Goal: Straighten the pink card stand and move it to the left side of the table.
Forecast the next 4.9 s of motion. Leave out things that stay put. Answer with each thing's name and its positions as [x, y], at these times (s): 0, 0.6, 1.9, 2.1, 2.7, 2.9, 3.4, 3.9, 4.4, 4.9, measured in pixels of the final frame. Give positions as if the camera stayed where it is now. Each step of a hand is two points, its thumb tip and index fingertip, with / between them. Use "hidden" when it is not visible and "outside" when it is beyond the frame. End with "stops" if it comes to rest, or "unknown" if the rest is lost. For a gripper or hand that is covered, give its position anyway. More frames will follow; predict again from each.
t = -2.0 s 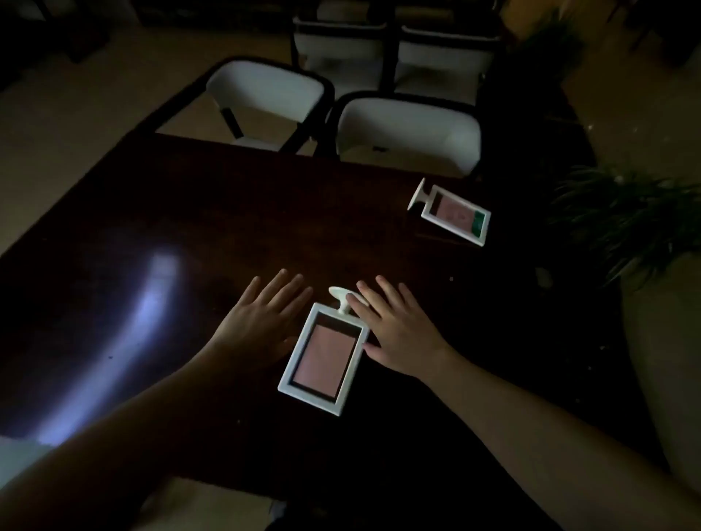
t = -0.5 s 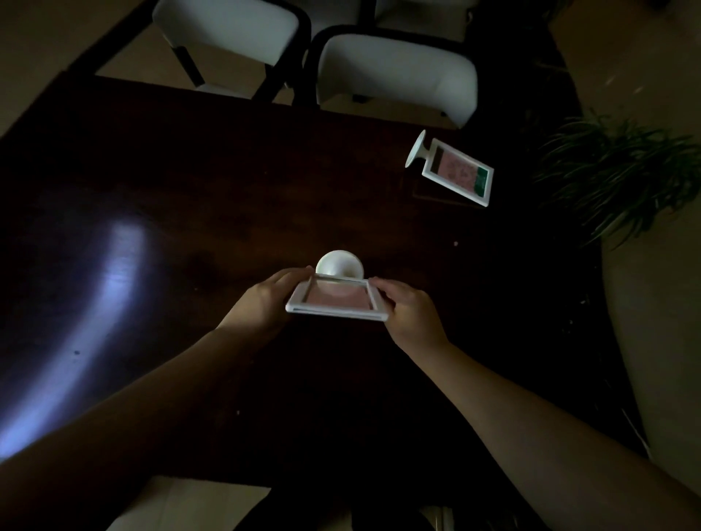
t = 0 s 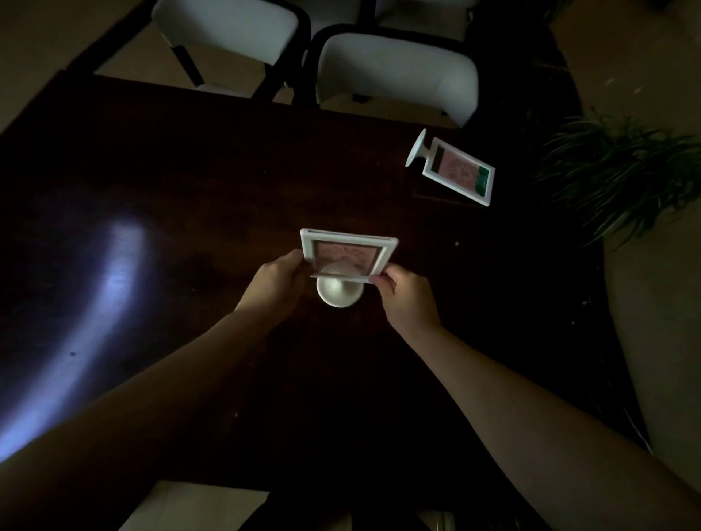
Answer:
white stand with pink card: [346, 261] [346, 254] [335, 253] [319, 250] [233, 232] [191, 223] [93, 203] [45, 176] [11, 159] outside
left hand: [308, 266]/[312, 265] [320, 280]/[307, 258] [344, 324]/[327, 287] [327, 320]/[315, 285] [235, 303]/[229, 269] [196, 295]/[191, 263] [106, 276]/[102, 243] [59, 253]/[58, 221] [35, 239]/[30, 208] [25, 239]/[20, 206]
right hand: [374, 276]/[375, 275] [372, 280]/[380, 270] [348, 316]/[348, 282] [340, 317]/[336, 280] [252, 300]/[252, 263] [213, 292]/[215, 256] [121, 272]/[129, 238] [74, 252]/[87, 218] [46, 236]/[59, 204] [44, 231]/[49, 200]

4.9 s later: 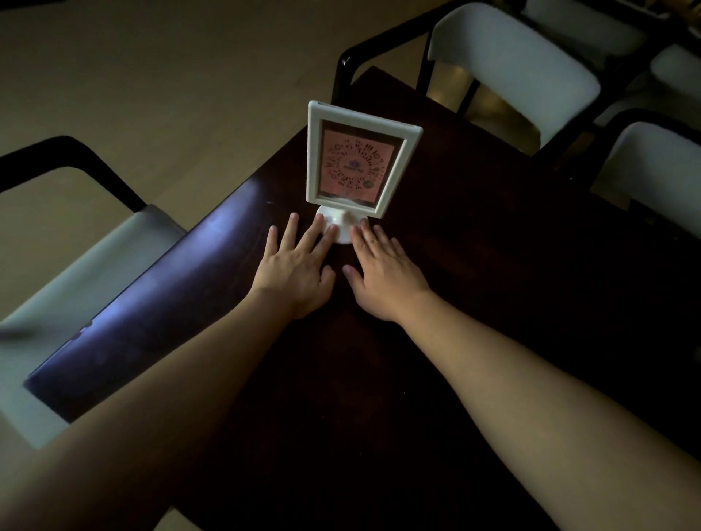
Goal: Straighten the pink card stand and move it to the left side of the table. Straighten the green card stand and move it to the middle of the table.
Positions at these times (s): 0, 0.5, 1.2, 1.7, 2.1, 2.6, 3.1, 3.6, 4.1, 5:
white stand with pink card: [355, 169] [341, 176] stops
left hand: [330, 267]/[331, 222] [347, 282]/[337, 235] [685, 458]/[657, 370] outside outside outside outside outside outside outside
right hand: [347, 263]/[357, 225] [373, 281]/[382, 232] outside outside outside outside outside outside outside outside

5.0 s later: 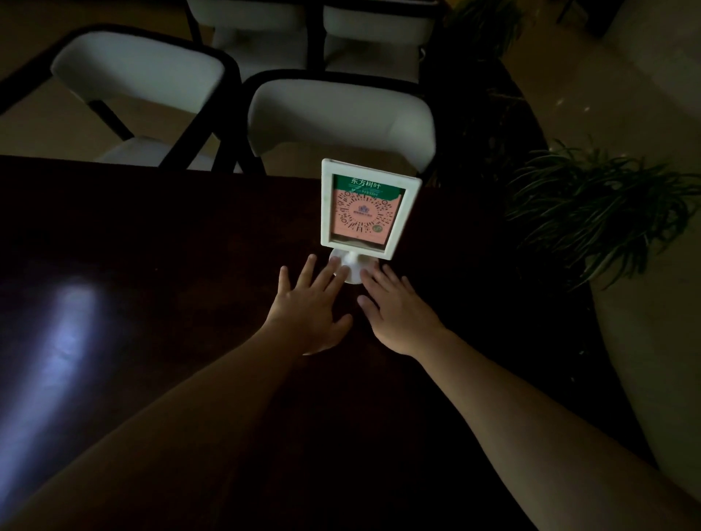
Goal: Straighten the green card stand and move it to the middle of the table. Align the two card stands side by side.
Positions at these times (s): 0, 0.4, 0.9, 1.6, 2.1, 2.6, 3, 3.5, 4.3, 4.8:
white stand with green-topped card: [364, 215] [338, 221] [258, 257] [85, 303] outside outside outside outside outside outside
left hand: [352, 315]/[343, 263] [324, 325]/[317, 272] [261, 362]/[251, 312] [65, 429]/[73, 363] outside outside outside outside outside outside
right hand: [361, 296]/[364, 267] [340, 310]/[337, 278] [278, 351]/[276, 313] [91, 412]/[101, 365] outside outside outside outside outside outside

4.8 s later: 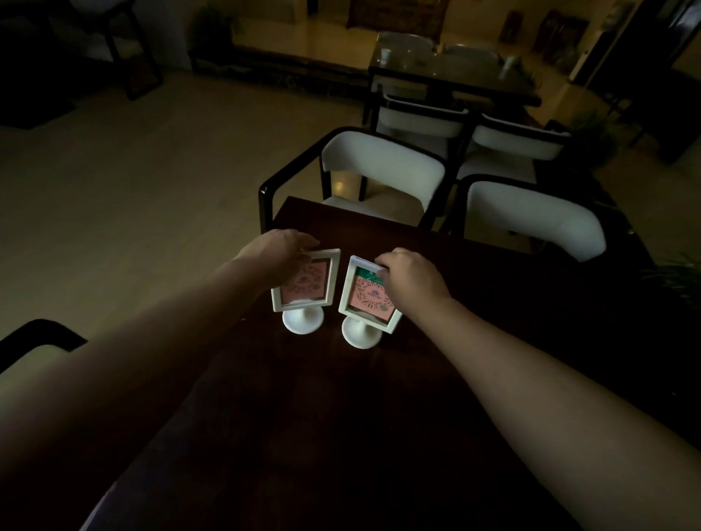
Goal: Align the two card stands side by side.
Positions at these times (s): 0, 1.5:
left hand: [306, 250]/[317, 239] [308, 252]/[319, 253]

